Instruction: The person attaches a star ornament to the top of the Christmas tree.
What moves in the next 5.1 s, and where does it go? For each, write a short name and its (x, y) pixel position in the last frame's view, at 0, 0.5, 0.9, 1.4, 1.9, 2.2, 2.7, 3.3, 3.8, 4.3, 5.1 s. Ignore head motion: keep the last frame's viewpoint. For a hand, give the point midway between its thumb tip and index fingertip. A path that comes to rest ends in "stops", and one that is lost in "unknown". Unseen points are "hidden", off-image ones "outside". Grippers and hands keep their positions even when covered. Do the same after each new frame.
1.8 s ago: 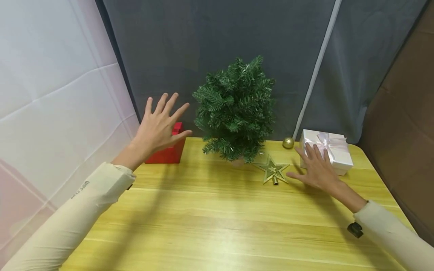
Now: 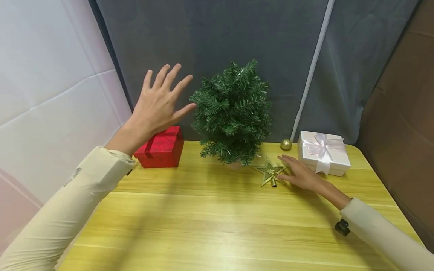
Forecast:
gold star tree topper: (271, 172) (271, 172) (270, 172) (270, 172) (271, 169) (271, 169) (270, 167) (276, 160) (287, 141) (293, 138) (302, 121)
right hand: (268, 165) (268, 165) (267, 166) (267, 166) (268, 165) (268, 165) (270, 162) (276, 154) (289, 138) (295, 133) (306, 117)

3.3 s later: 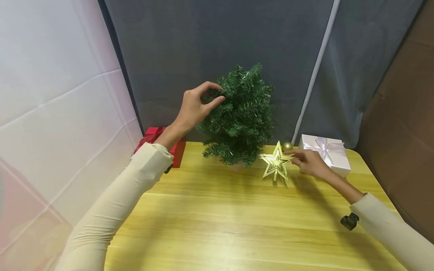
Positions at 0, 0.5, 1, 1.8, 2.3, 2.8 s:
gold star tree topper: (277, 162) (289, 144) (295, 141) (304, 125) (313, 102) (311, 88)
right hand: (277, 156) (291, 141) (297, 136) (308, 121) (318, 98) (317, 81)

